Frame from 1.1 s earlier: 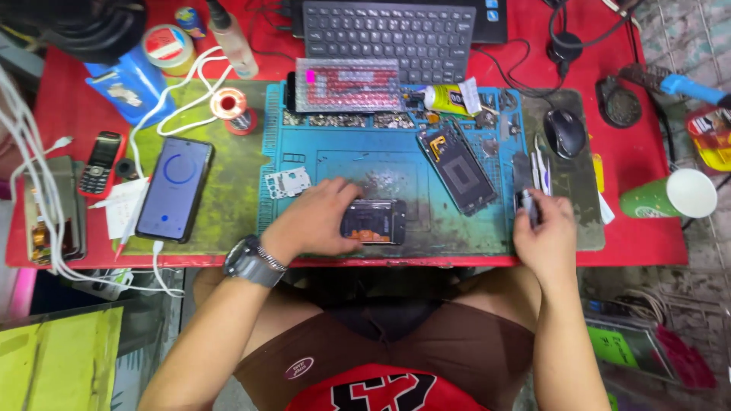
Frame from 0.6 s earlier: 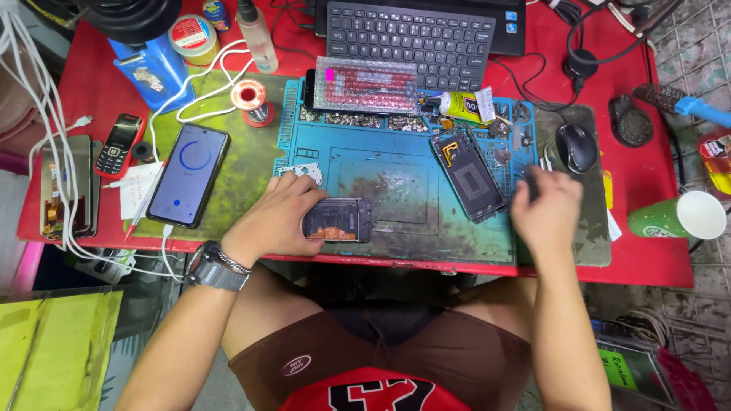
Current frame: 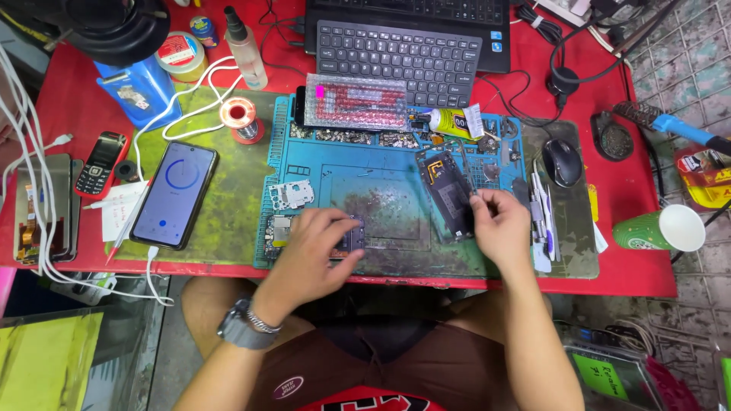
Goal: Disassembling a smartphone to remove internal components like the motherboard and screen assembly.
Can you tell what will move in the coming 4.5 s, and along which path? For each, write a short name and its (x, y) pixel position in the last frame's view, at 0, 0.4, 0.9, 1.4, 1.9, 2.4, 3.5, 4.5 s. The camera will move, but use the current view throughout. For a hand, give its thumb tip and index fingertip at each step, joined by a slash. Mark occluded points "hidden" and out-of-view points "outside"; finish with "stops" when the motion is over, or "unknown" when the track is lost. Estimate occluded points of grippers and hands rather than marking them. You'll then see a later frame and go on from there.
thin dark teal phone frame: (445, 194) (426, 209) (417, 217) (417, 221) (418, 223) (416, 225) (405, 245) (422, 230)
left hand: (360, 258)/(361, 225) (398, 223)/(395, 201) (390, 221)/(391, 210) (390, 224)/(391, 214) (389, 225)/(389, 216) (388, 226)/(388, 218) (392, 292)/(397, 216) (373, 227)/(374, 225)
right hand: (475, 199)/(473, 199) (450, 209)/(448, 207) (440, 224)/(437, 219) (439, 237)/(441, 228) (438, 240)/(442, 231) (443, 240)/(442, 233) (414, 291)/(417, 281) (424, 262)/(423, 259)

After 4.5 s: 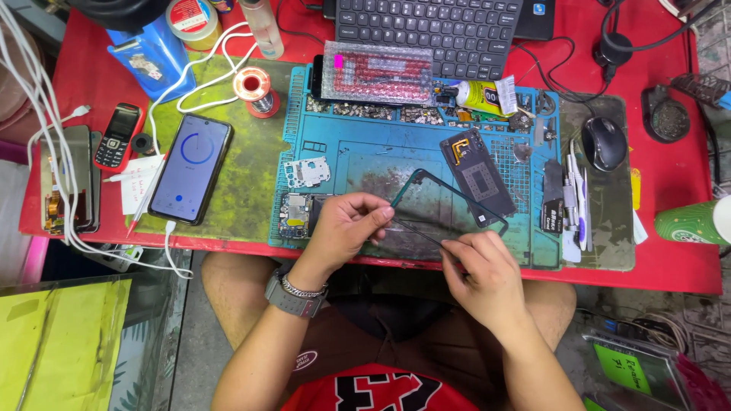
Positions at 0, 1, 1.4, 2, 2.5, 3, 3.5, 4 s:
black phone back cover: (477, 178) (515, 181) (485, 215) (462, 244) (412, 243) (454, 253) (452, 253) (442, 268)
left hand: (390, 210)/(391, 208) (393, 188)/(395, 199) (406, 180)/(415, 176) (411, 192)/(419, 204) (356, 181)/(413, 165) (433, 229)/(435, 190) (430, 229)/(432, 191) (420, 220)/(428, 202)
right hand: (443, 249)/(442, 246) (544, 200)/(544, 195) (523, 228)/(517, 223) (508, 273)/(453, 235) (404, 283)/(420, 240) (505, 260)/(432, 254) (503, 264)/(433, 258) (481, 275)/(420, 258)

